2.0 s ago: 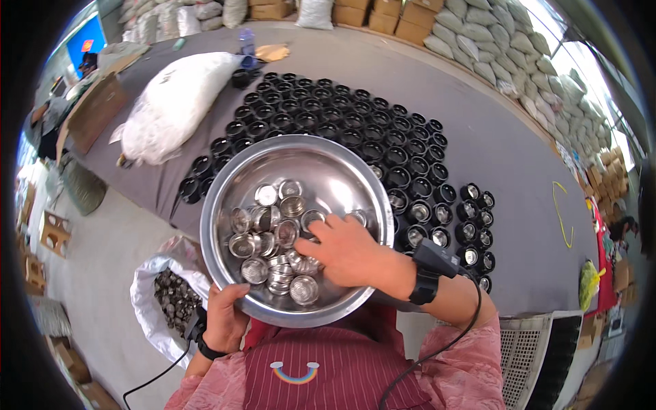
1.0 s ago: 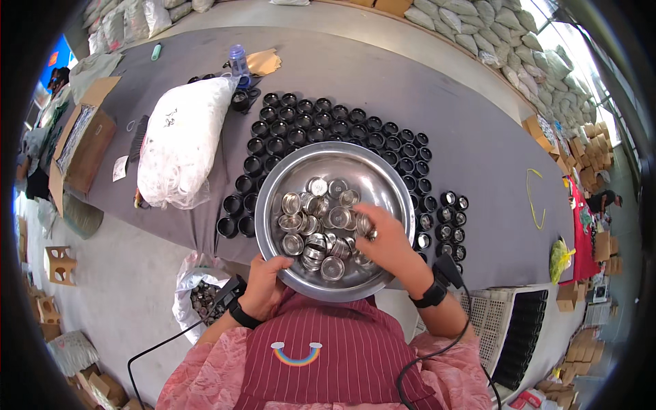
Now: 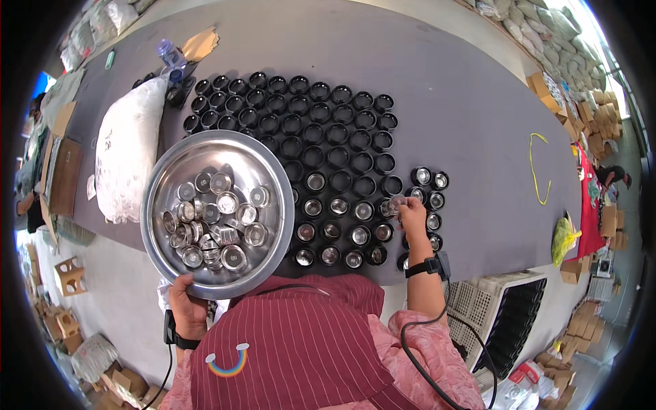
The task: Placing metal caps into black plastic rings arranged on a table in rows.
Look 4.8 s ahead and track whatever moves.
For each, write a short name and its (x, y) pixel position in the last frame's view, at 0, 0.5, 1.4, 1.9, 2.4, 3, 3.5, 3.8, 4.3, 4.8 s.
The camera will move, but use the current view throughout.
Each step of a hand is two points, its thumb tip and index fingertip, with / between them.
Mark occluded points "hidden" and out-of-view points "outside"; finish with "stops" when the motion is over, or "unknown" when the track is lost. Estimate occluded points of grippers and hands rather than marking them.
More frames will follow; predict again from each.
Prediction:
large steel bowl: (217, 214) (214, 218) (216, 220) (215, 219) (218, 220) (213, 225) (210, 226) (211, 225) (238, 213) (261, 207)
handful of metal caps: (394, 206) (402, 194) (396, 208) (398, 207) (385, 185) (358, 170) (361, 165) (374, 161) hidden hidden
left hand: (188, 275)/(192, 265) (190, 281)/(194, 268) (193, 283)/(197, 270) (192, 283)/(195, 270) (195, 284)/(198, 273) (194, 292)/(196, 278) (194, 291)/(196, 277) (194, 291)/(195, 277) (219, 277)/(215, 264) (234, 262)/(231, 248)
right hand: (399, 205)/(399, 201) (405, 195)/(405, 194) (394, 209)/(400, 205) (401, 205)/(403, 203) (383, 182)/(386, 183) (360, 155)/(355, 160) (364, 156)/(361, 154) (378, 148)/(376, 145) (283, 224)/(277, 189) (268, 255)/(257, 223)

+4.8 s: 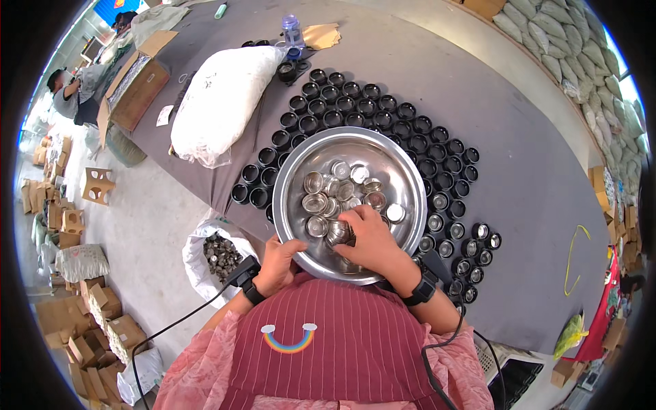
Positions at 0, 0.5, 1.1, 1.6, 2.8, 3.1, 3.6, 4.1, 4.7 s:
large steel bowl: (350, 205) (364, 208) (370, 208) (372, 207) (314, 200) (310, 199) (303, 201) stops
handful of metal caps: (339, 232) (340, 236) (364, 217) (356, 229) (471, 208) (471, 193) (475, 190) (476, 182) (477, 172)
left hand: (303, 244)/(305, 230) (320, 246)/(321, 233) (323, 244)/(327, 228) (326, 243)/(327, 228) (272, 244)/(270, 229) (269, 248)/(268, 232) (263, 252)/(261, 237) (265, 250)/(262, 235) (262, 255)/(258, 237)
right hand: (338, 250)/(341, 217) (335, 253)/(345, 222) (354, 233)/(363, 209) (351, 245)/(359, 214) (466, 201)/(470, 201) (464, 187)/(471, 189) (474, 169)/(480, 173) (454, 156)/(461, 164) (498, 154)/(486, 159)

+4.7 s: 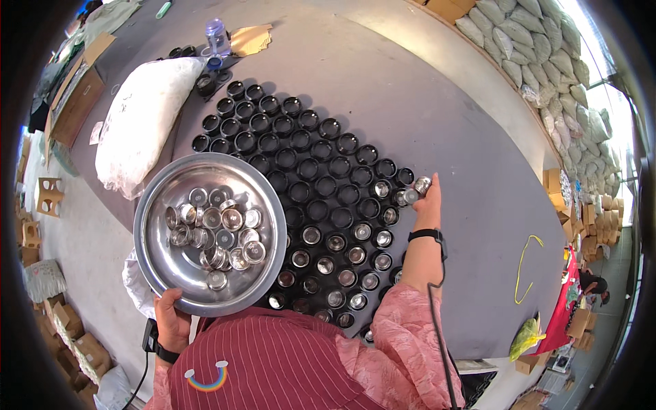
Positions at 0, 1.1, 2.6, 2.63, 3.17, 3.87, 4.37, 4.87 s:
large steel bowl: (210, 234) (216, 231) (203, 234) (202, 235) (220, 236) (184, 226) (174, 228) (193, 205)
handful of metal caps: (412, 192) (401, 174) (367, 171) (364, 174) hidden hidden hidden hidden
handful of metal caps: hidden hidden hidden hidden hidden (182, 265) (160, 261) (163, 240)
left hand: (178, 297)/(173, 277) (183, 292)/(180, 282) (176, 299)/(172, 280) (177, 298)/(174, 280) (190, 290)/(188, 271) (156, 260)/(158, 247) (147, 257)/(150, 247) (149, 236)/(153, 231)
right hand: (437, 173)/(424, 178) (405, 167)/(402, 166) (360, 169)/(372, 158) (359, 171)/(371, 160) (249, 285)/(248, 232) (181, 275)/(178, 251) (160, 267)/(155, 242) (160, 254)/(163, 234)

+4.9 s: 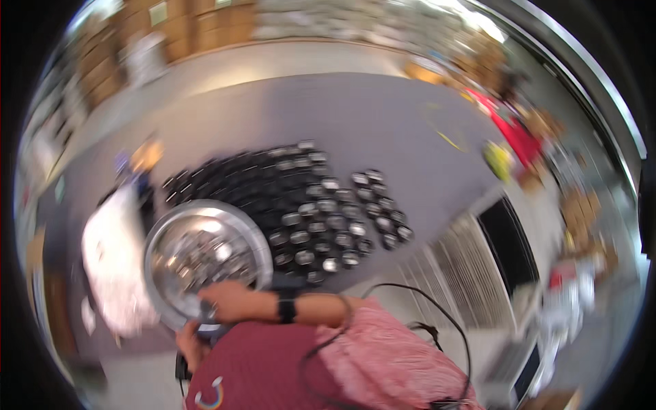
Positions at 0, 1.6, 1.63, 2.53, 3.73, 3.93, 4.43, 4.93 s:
large steel bowl: (207, 269) (189, 287) (189, 287) (189, 287) (192, 279) (191, 281) (217, 255) (235, 249)
handful of metal caps: (208, 305) (318, 194) (317, 193) (322, 173) hidden hidden hidden hidden
left hand: (195, 323)/(195, 317) (195, 340)/(191, 331) (195, 339)/(191, 330) (197, 342)/(193, 333) (198, 332)/(194, 325) (197, 336)/(193, 328) (218, 309)/(211, 300) (231, 302)/(225, 292)
right hand: (214, 317)/(204, 303) (314, 185)/(310, 183) (315, 184)/(311, 182) (313, 166)/(315, 164) (274, 188)/(275, 188) (276, 199)/(276, 199) (240, 259)/(220, 219) (230, 278)/(212, 261)

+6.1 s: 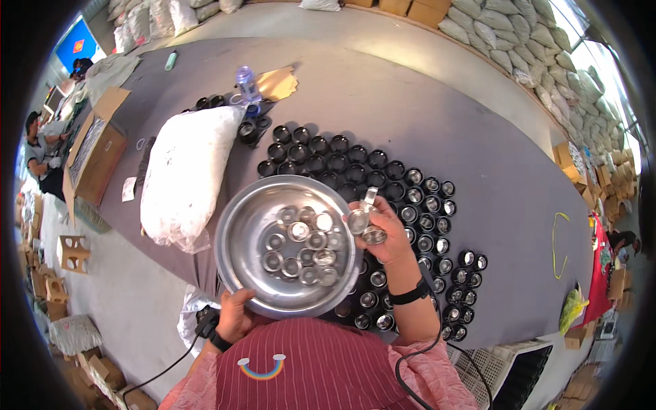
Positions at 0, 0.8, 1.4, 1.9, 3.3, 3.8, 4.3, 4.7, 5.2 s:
large steel bowl: (288, 247) (245, 221) (249, 219) (249, 216) (251, 222) (271, 225) (298, 244) (299, 246) (288, 240)
handful of metal caps: (366, 219) (409, 175) (394, 166) (396, 183) (380, 182) hidden hidden hidden hidden
left hand: (252, 292)/(254, 276) (211, 273)/(208, 257) (215, 270)/(213, 255) (214, 265)/(215, 253) (217, 272)/(216, 258) (240, 274)/(238, 258) (260, 289)/(261, 274) (259, 289)/(260, 276) (250, 283)/(251, 271)
right hand: (372, 214)/(368, 198) (404, 184)/(404, 174) (393, 170)/(390, 157) (387, 173)/(398, 156) (383, 191)/(385, 183) (311, 227)/(312, 196) (288, 231)/(294, 215) (286, 241)/(293, 231) (374, 212)/(381, 204)

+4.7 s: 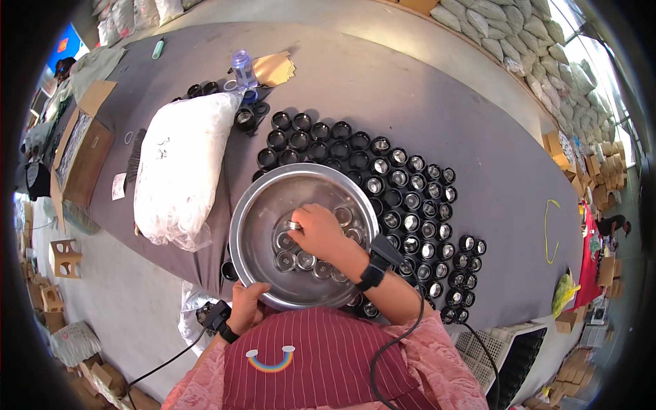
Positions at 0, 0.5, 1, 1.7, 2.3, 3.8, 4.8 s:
large steel bowl: (304, 238) (292, 233) (286, 236) (280, 239) (260, 240) (243, 258) (258, 253)
small metal cap: hidden (338, 230) (353, 202) (369, 207) (369, 207) hidden hidden
small metal cap: hidden hidden (331, 233) (324, 242) (320, 224) hidden hidden
small metal cap: hidden hidden hidden hidden hidden (262, 232) (351, 200)
left hand: (267, 286)/(266, 272) (257, 281)/(256, 267) (253, 285)/(252, 271) (250, 288)/(247, 273) (233, 291)/(229, 277) (222, 311)/(217, 296) (233, 303)/(228, 288)
right hand: (291, 234)/(298, 223) (377, 200)/(383, 191) (358, 201)/(360, 200) (326, 249)/(330, 237) (318, 231)/(318, 221) (353, 218)/(359, 212) (351, 203)/(356, 199)

